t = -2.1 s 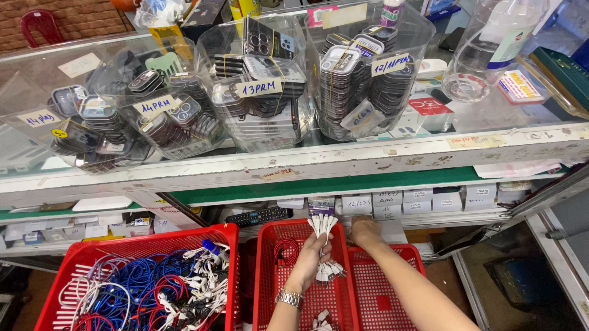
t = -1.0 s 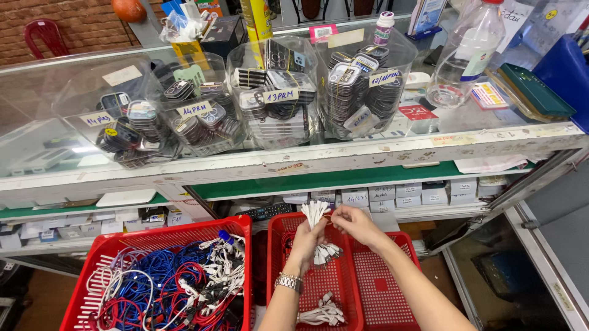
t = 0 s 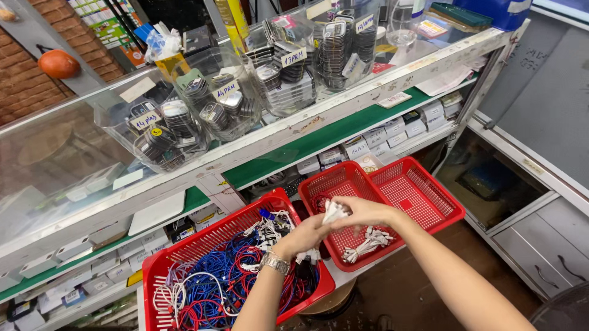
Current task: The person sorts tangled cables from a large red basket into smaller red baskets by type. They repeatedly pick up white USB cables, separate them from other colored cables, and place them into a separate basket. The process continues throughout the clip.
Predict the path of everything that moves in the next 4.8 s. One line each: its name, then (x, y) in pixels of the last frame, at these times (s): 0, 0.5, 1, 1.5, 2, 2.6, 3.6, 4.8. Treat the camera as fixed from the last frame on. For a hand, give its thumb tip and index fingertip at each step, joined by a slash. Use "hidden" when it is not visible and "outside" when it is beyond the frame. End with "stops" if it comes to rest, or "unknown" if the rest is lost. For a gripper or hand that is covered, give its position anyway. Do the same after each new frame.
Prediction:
bundle of short white USB cables: (323, 230) (323, 219) (347, 217) (352, 220) (361, 226) (362, 234) (366, 242) (372, 240)
thin rubber band: (344, 189) (341, 203) hidden hidden hidden hidden hidden hidden
left hand: (333, 227)/(334, 233) (319, 202)/(327, 209) (352, 212)/(357, 217) (358, 229)/(359, 230) (357, 238)/(355, 233) (362, 250)/(356, 235) (354, 252)/(353, 236) (243, 248)/(246, 244)
right hand: (331, 226)/(330, 216) (379, 189)/(383, 208) (354, 193)/(339, 187) (354, 205)/(353, 200) (373, 215)/(375, 213) (362, 228)/(365, 224) (380, 234)/(369, 229) (289, 238)/(282, 233)

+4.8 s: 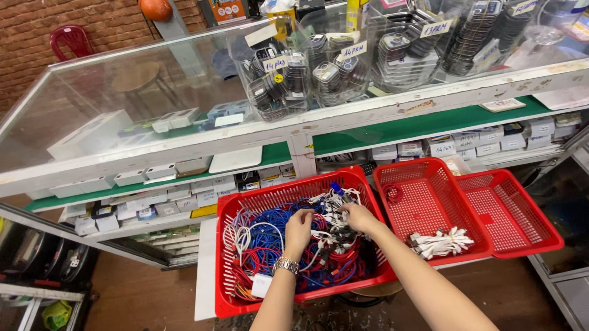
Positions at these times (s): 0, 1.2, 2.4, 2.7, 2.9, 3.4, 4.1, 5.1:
blue marker pen: (336, 188) (292, 190) (273, 206) stops
bunch of short white USB cables: hidden hidden hidden hidden hidden (327, 200) (312, 200) (292, 210)
left hand: (310, 213)/(311, 211) (279, 185)/(285, 186) (306, 200)/(306, 196) (320, 193)/(320, 194) (298, 193)/(298, 197) (313, 214)/(313, 211) (304, 193)/(320, 192) (283, 206)/(296, 196)
right hand: (348, 216)/(340, 210) (305, 189)/(298, 187) (341, 212)/(345, 208) (340, 201)/(343, 202) (348, 201)/(349, 196) (338, 185)/(332, 188) (323, 207)/(321, 212) (303, 216)/(304, 221)

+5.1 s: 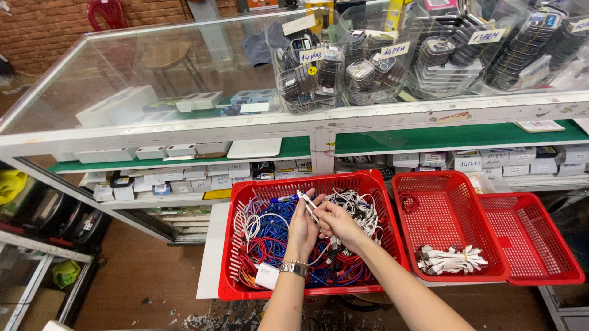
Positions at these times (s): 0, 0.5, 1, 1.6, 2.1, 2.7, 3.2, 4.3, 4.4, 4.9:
bunch of short white USB cables: (307, 204) (316, 205) (311, 199) (319, 196) (324, 185) (329, 188) (323, 195) (324, 196) (337, 198) (332, 200)
left hand: (299, 199)/(313, 190) (311, 200)/(323, 202) (302, 186)/(313, 191) (313, 184)/(322, 190) (325, 176)/(332, 181) (324, 180)/(338, 176) (313, 185)/(323, 189) (329, 192)/(336, 193) (344, 194)/(349, 198) (336, 193)/(344, 196)
right hand: (318, 211)/(318, 216) (322, 212)/(321, 206) (376, 223)/(375, 219) (356, 191)/(359, 191) (339, 190)/(337, 197) (344, 192)/(337, 191) (333, 208)/(331, 215) (354, 203)/(355, 202) (354, 198)/(355, 197) (357, 194)/(358, 176)

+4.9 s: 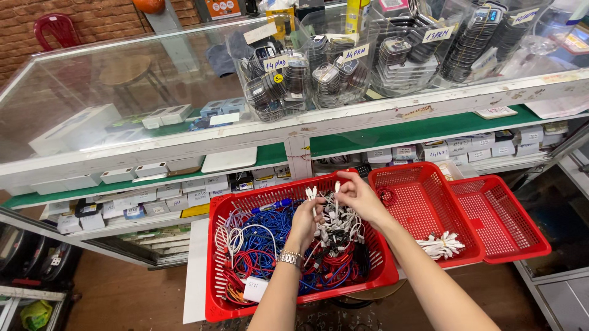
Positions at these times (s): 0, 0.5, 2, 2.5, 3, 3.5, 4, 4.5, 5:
bunch of short white USB cables: (313, 204) (314, 195) (291, 210) (283, 222) (302, 211) (287, 212) (274, 220) (275, 223) (304, 214)
left hand: (315, 197)/(324, 199) (312, 189)/(320, 194) (291, 198)/(300, 202) (282, 208)/(291, 211) (296, 200)/(303, 204) (281, 202)/(294, 204) (262, 203)/(272, 207) (267, 206)/(278, 209) (301, 195)/(311, 197)
right hand: (336, 196)/(335, 178) (318, 188)/(317, 176) (328, 206)/(325, 208) (320, 211)/(321, 213) (305, 204)/(301, 205) (296, 215)/(297, 214) (337, 221)/(336, 220) (333, 202)/(335, 202) (318, 205)/(314, 201)

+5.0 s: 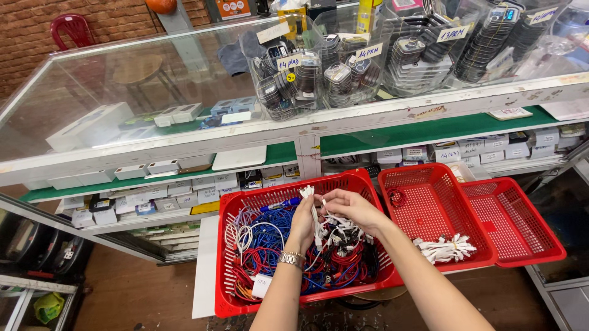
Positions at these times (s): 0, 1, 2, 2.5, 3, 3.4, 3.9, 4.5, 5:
left hand: (310, 195)/(320, 197) (295, 194)/(305, 196) (307, 192)/(321, 189) (294, 196)/(302, 191) (315, 197)/(329, 198) (322, 197)/(331, 208) (315, 202)/(322, 211) (303, 202)/(311, 207) (306, 199)/(307, 206)
right hand: (328, 205)/(323, 201) (307, 218)/(306, 218) (328, 202)/(326, 189) (342, 199)/(339, 195) (323, 205)/(320, 199) (326, 199)/(322, 180) (339, 201)/(338, 203) (339, 199)/(340, 202) (328, 204)/(327, 202)

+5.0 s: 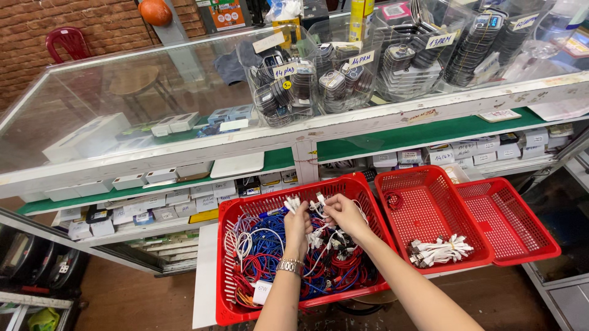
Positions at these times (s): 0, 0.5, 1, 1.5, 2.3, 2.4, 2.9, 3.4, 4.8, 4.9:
bunch of short white USB cables: (302, 221) (306, 215) (314, 221) (299, 216) (297, 217) (300, 217) (298, 228) (325, 222) (316, 216) (307, 211)
left hand: (304, 202)/(305, 209) (315, 200)/(313, 204) (316, 200)/(323, 211) (286, 199)/(295, 205) (290, 199)/(299, 206) (293, 199)/(302, 205) (294, 210)/(303, 216) (328, 197)/(328, 211) (313, 193)/(319, 203) (301, 188)/(307, 194)
right hand: (325, 207)/(325, 205) (322, 209)/(326, 199) (318, 208)/(314, 218) (312, 228)/(310, 242) (350, 211)/(354, 209) (348, 209)/(349, 209) (349, 231)/(349, 224) (337, 208)/(338, 214) (319, 192)/(310, 186) (311, 211)/(309, 205)

